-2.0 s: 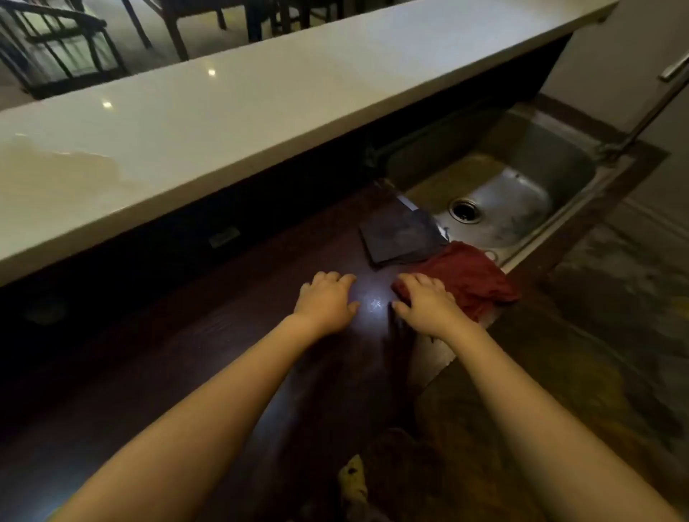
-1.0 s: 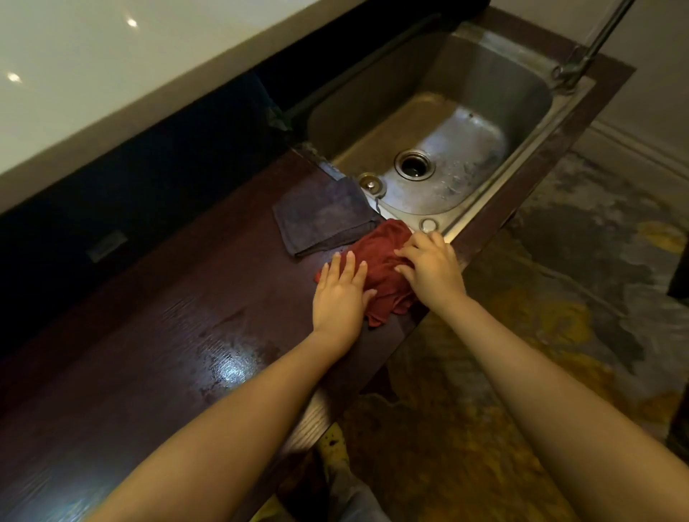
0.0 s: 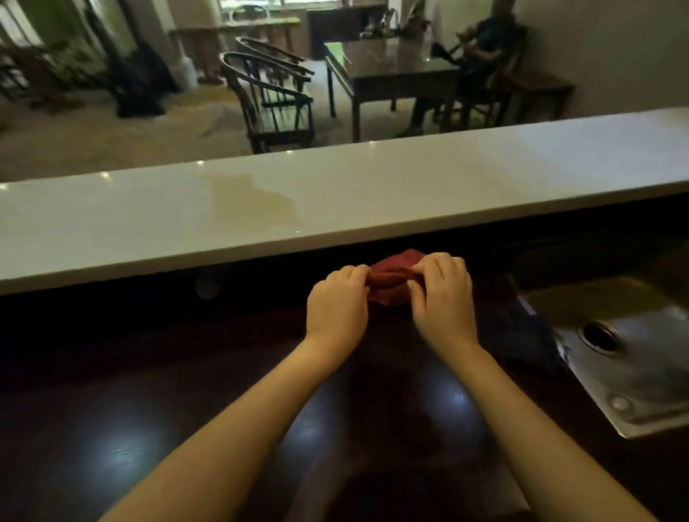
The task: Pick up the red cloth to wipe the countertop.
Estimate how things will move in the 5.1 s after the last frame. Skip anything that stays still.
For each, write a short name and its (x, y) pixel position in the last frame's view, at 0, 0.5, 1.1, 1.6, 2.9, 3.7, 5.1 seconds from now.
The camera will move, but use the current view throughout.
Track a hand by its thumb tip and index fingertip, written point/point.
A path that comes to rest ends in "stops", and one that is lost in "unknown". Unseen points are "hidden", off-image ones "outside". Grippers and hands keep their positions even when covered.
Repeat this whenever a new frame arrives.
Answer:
red cloth: (392, 279) (220, 194) (223, 220) (219, 222) (165, 218) (261, 185) (158, 215)
left hand: (367, 284)/(368, 270) (200, 187)/(209, 177) (219, 225)/(220, 205) (140, 209)/(142, 188) (119, 219)/(124, 206) (121, 220)/(123, 205) (119, 216)/(109, 208)
right hand: (413, 286)/(416, 277) (256, 182)/(260, 177) (241, 210)/(254, 215) (210, 231)/(203, 214) (165, 230)/(146, 214) (244, 172)/(253, 152) (146, 223)/(131, 213)

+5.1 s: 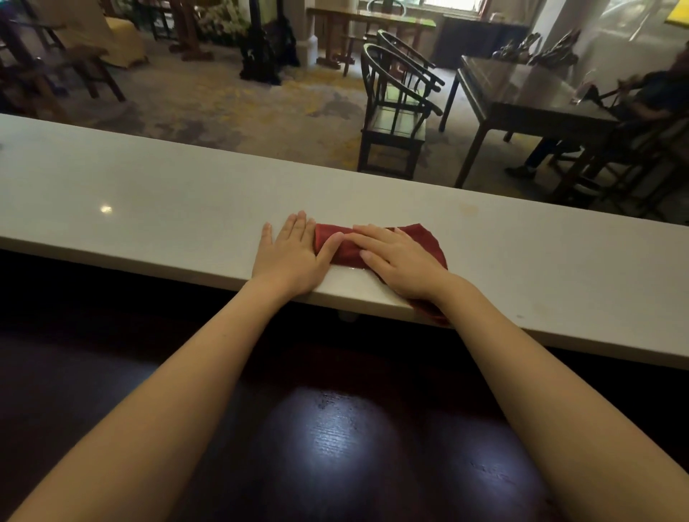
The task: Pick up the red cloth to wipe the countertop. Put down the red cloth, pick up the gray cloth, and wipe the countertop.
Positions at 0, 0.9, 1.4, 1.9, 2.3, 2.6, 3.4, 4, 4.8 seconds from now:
red cloth: (382, 249) (371, 268) (322, 271) (393, 312) (658, 451) outside outside outside hidden
gray cloth: hidden hidden hidden outside outside outside outside outside (543, 315)
left hand: (339, 236)/(312, 214) (318, 232)/(305, 200) (305, 290)/(302, 249) (356, 325)/(360, 291) (619, 442)/(622, 406) outside outside outside (575, 326)/(588, 306)
right hand: (360, 250)/(342, 232) (339, 263)/(326, 240) (319, 291)/(329, 244) (416, 324)/(401, 282) (650, 460)/(640, 409) outside outside outside (674, 343)/(643, 328)

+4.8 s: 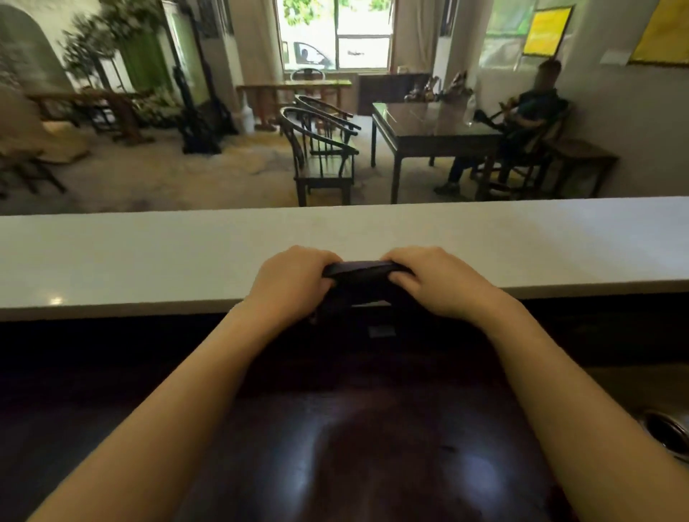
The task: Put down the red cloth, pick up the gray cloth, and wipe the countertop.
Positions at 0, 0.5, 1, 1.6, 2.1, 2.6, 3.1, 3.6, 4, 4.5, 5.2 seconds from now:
gray cloth: (361, 283) (291, 214) (310, 280) (263, 287) (246, 275) (324, 249) (285, 229) (235, 276) (219, 237) (228, 279) (222, 290)
left hand: (332, 276)/(346, 262) (246, 206)/(259, 200) (277, 299)/(289, 272) (146, 264)/(144, 249) (144, 264)/(144, 247) (144, 264)/(142, 248) (141, 262)/(143, 249) (140, 261)/(139, 248) (144, 260)/(136, 247) (112, 275)/(101, 254) (113, 277)/(101, 254)
right hand: (387, 271)/(375, 267) (298, 206)/(283, 200) (294, 264)/(292, 266) (218, 287)/(206, 271) (196, 268)/(194, 252) (275, 234)/(287, 224) (239, 217)/(250, 209) (179, 268)/(182, 252) (167, 232)/(174, 221) (164, 276)/(163, 259) (155, 292)/(152, 272)

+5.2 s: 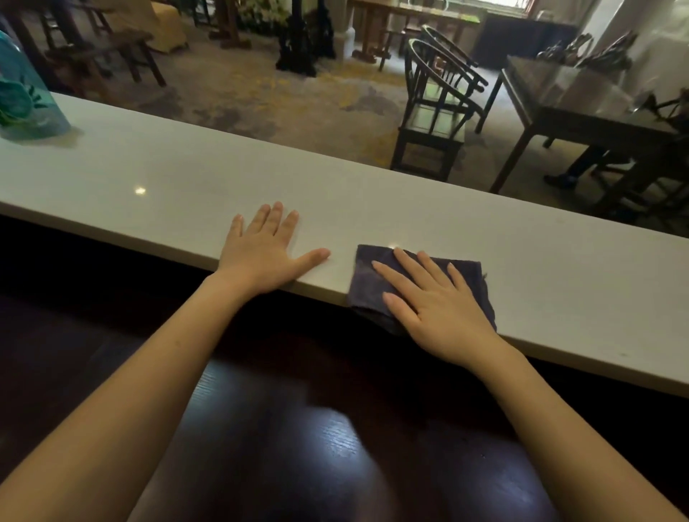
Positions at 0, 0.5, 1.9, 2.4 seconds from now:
gray cloth: (419, 288) (432, 299) outside outside
left hand: (325, 250)/(294, 206) (432, 328)/(428, 256) outside outside
right hand: (386, 291)/(374, 257) (435, 338)/(440, 268) outside outside

